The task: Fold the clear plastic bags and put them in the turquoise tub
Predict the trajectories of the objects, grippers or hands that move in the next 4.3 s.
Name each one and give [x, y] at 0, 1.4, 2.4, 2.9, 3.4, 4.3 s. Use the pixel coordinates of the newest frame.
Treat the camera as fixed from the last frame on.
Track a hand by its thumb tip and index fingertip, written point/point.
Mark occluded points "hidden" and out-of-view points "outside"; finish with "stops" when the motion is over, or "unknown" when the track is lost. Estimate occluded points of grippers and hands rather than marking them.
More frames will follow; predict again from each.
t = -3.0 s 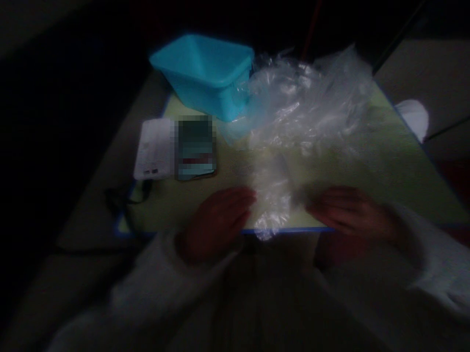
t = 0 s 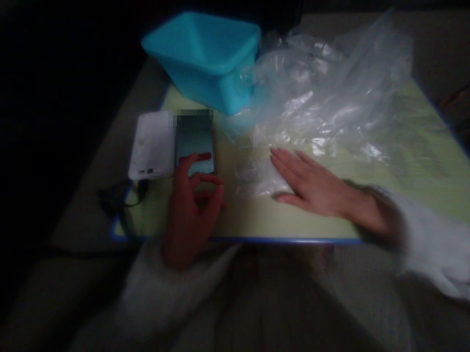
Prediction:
left hand: [223, 186]/[204, 154] [272, 195]/[247, 163] [265, 193]/[244, 164] [263, 193]/[244, 165] [262, 194]/[243, 162] [252, 187]/[257, 170]

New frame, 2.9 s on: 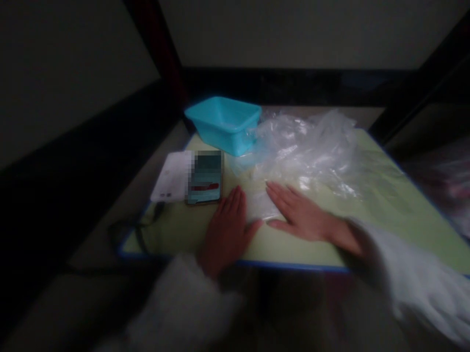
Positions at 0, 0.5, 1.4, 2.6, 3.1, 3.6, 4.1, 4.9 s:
small clear plastic bag: [263, 205] [264, 204] [269, 206] [267, 219] [270, 221] [270, 222] [274, 225] [273, 229]
left hand: [260, 220]/[245, 195] [259, 221]/[244, 193] [251, 215]/[255, 200] [253, 223]/[263, 212] [263, 235]/[268, 208] [262, 238]/[265, 209] [267, 249]/[271, 212] [253, 235]/[264, 235]
right hand: [269, 227]/[266, 192] [270, 228]/[268, 190] [279, 202]/[269, 186] [287, 218]/[283, 225] [284, 242]/[288, 238] [286, 248]/[294, 247] [289, 213]/[283, 208] [295, 260]/[285, 253]

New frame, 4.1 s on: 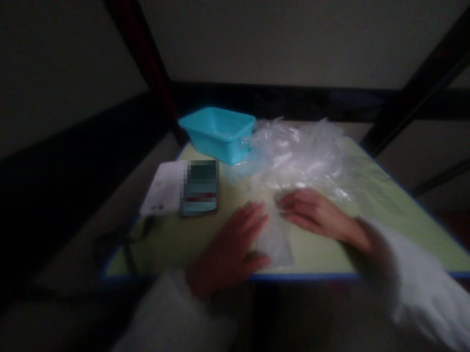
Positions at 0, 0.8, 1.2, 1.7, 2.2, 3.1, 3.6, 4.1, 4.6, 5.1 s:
small clear plastic bag: [275, 235] [274, 239] [274, 232] [273, 230] [274, 220] [272, 216] [275, 220] stops
left hand: [269, 262]/[271, 221] [254, 246]/[265, 246] [253, 256]/[268, 237] [255, 242]/[268, 238] [254, 228]/[258, 230] [256, 217]/[256, 198] [269, 232]/[276, 209] [267, 234]/[273, 211] stops
right hand: [289, 221]/[282, 216] [300, 271]/[288, 264] [298, 254]/[285, 250] [294, 255]/[285, 250] [288, 224]/[296, 234] [267, 240]/[267, 206] [268, 248]/[269, 203] [267, 251]/[268, 207] stops

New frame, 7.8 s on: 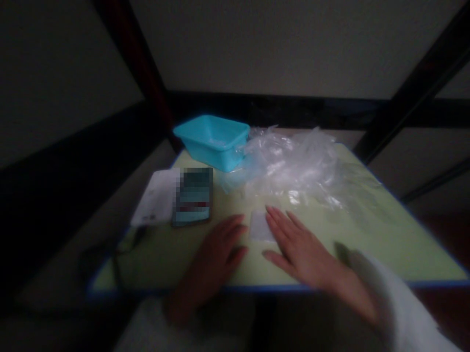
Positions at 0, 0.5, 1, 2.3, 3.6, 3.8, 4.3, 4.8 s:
small clear plastic bag: [264, 225] [264, 227] [268, 230] [265, 206] [257, 181] [261, 179] [261, 179] [304, 147]
turquoise plastic tub: [213, 141] [213, 141] [213, 141] [213, 141] [213, 141] [213, 141] [212, 140] [233, 125]
left hand: [242, 247]/[248, 232] [242, 248]/[258, 231] [246, 252]/[261, 237] [253, 209]/[260, 209] [239, 165]/[240, 174] [223, 152]/[226, 152] [225, 159]/[228, 156] [234, 169]/[242, 167]
right hand: [265, 257]/[264, 218] [269, 255]/[265, 233] [278, 257]/[271, 239] [277, 205]/[277, 209] [261, 167]/[272, 179] [263, 167]/[274, 178] [262, 166]/[272, 178] [310, 134]/[317, 144]

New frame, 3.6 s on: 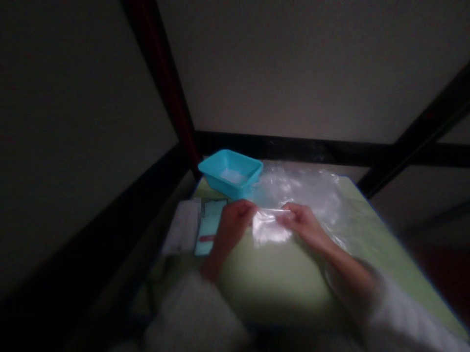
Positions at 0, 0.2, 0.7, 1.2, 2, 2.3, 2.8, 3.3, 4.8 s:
small clear plastic bag: [271, 225] [274, 223] [274, 224] [312, 206] [309, 198] [310, 202] [297, 198] [281, 202] [267, 190]
turquoise plastic tub: [231, 174] [231, 174] [230, 173] [251, 170] [292, 202] [296, 206] [299, 208] [298, 206] [275, 189]
left hand: [256, 208]/[256, 215] [242, 195]/[245, 193] [241, 193]/[244, 191] [252, 213]/[259, 213] [278, 245]/[291, 243] [281, 246]/[292, 238] [282, 248]/[296, 247] [285, 250]/[296, 253] [267, 231]/[277, 235]
right hand: [275, 217]/[283, 223] [277, 215]/[285, 222] [276, 215]/[283, 221] [317, 199]/[323, 204] [319, 195]/[318, 199] [325, 198]/[320, 199] [315, 193]/[311, 196] [286, 203]/[280, 205] [280, 195]/[278, 195]

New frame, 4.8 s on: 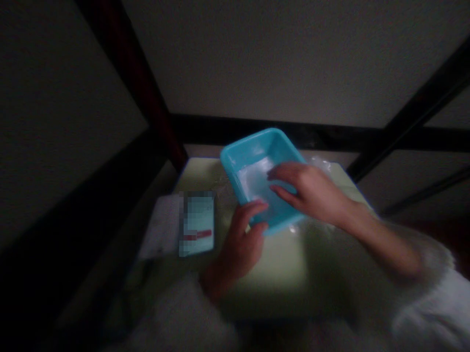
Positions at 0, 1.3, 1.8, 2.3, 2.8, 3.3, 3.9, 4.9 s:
turquoise plastic tub: [266, 180] [203, 163] stops
pile of clear plastic bags: [316, 166] [316, 166] [316, 166] [316, 166] [316, 166] [280, 186] [276, 174] [274, 179]
left hand: [258, 227]/[270, 230] [216, 179]/[212, 166] [393, 336]/[396, 338] unknown
right hand: [272, 187]/[269, 186] [254, 245]/[255, 253] [252, 245]/[253, 251] [311, 220]/[305, 224] [297, 220]/[294, 221] [286, 211]/[292, 187] [290, 197]/[289, 182] [299, 191]/[302, 170]

